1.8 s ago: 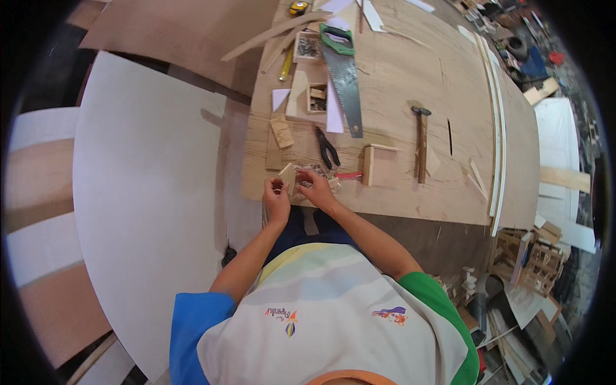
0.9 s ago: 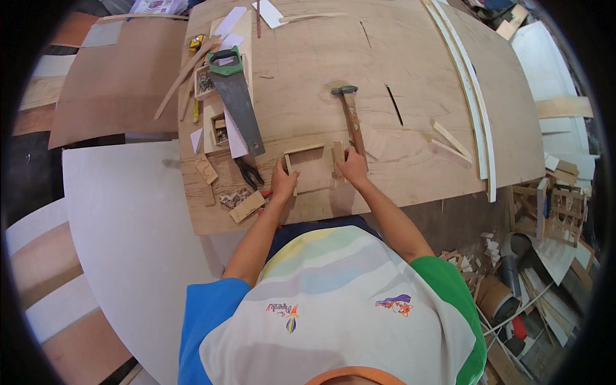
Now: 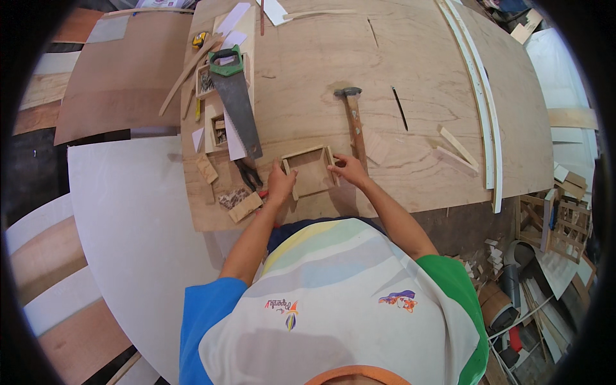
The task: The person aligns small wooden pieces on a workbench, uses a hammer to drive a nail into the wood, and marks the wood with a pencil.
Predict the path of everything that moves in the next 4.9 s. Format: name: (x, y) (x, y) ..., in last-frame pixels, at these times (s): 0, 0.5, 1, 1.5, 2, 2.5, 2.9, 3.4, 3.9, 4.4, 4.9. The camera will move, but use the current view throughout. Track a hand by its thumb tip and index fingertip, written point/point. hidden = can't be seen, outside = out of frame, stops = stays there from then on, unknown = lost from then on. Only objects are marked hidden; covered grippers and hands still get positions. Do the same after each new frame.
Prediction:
small loose wooden slat: (333, 167) (331, 168) (330, 169) (331, 169) (347, 165) (337, 183) (343, 166) (340, 181) stops
left hand: (295, 172)/(280, 156) (317, 164)/(318, 145) (317, 162)/(321, 147) (317, 161)/(320, 146) (316, 158)/(309, 147) (305, 163)/(296, 152) (304, 167)/(292, 159) (306, 169)/(294, 161) (320, 190)/(316, 172) (319, 203)/(326, 194) (318, 202)/(324, 196)
right hand: (329, 168)/(334, 156) (331, 171)/(334, 162) (331, 172)/(333, 163) (332, 171)/(334, 164) (349, 169)/(353, 169) (335, 181)/(338, 181) (340, 167)/(349, 168) (335, 180)/(342, 180) (335, 181)/(340, 182) stops

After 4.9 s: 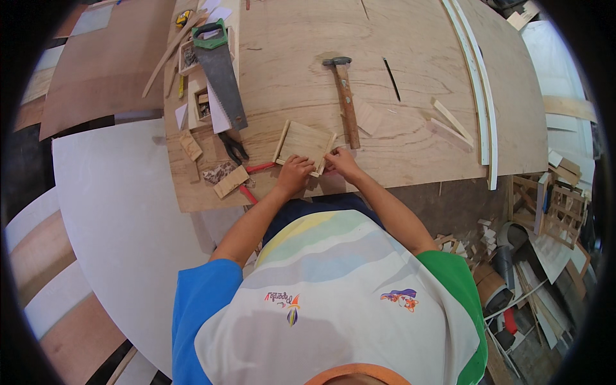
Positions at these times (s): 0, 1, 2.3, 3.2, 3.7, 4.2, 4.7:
left hand: (307, 176)/(314, 169) (306, 178)/(314, 172) (307, 178)/(314, 172) (306, 173)/(316, 163) (306, 174)/(316, 161) (310, 177)/(317, 153) (311, 166)/(319, 154)

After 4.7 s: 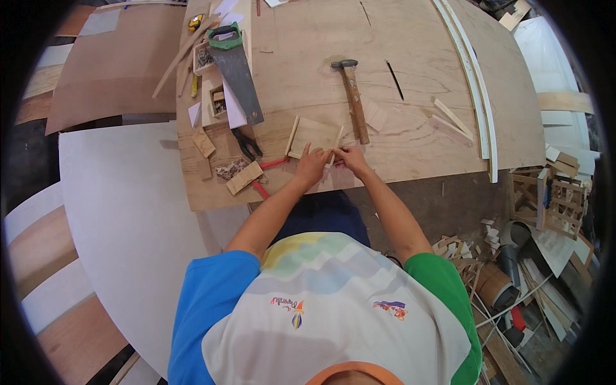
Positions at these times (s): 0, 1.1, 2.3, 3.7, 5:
small loose wooden slat: (337, 144) (332, 147) (328, 146) (332, 142) (323, 134)
black pencil: (396, 80) (396, 80) (391, 77) (342, 149) (332, 132)
left hand: (321, 164)/(329, 152) (329, 170)/(324, 158) (329, 162)/(321, 163) (332, 156)/(327, 155) (310, 161)/(310, 144)
right hand: (333, 150)/(333, 155) (328, 153)/(329, 158) (390, 87)/(397, 86) (341, 136)/(333, 129) (337, 120)/(329, 115)

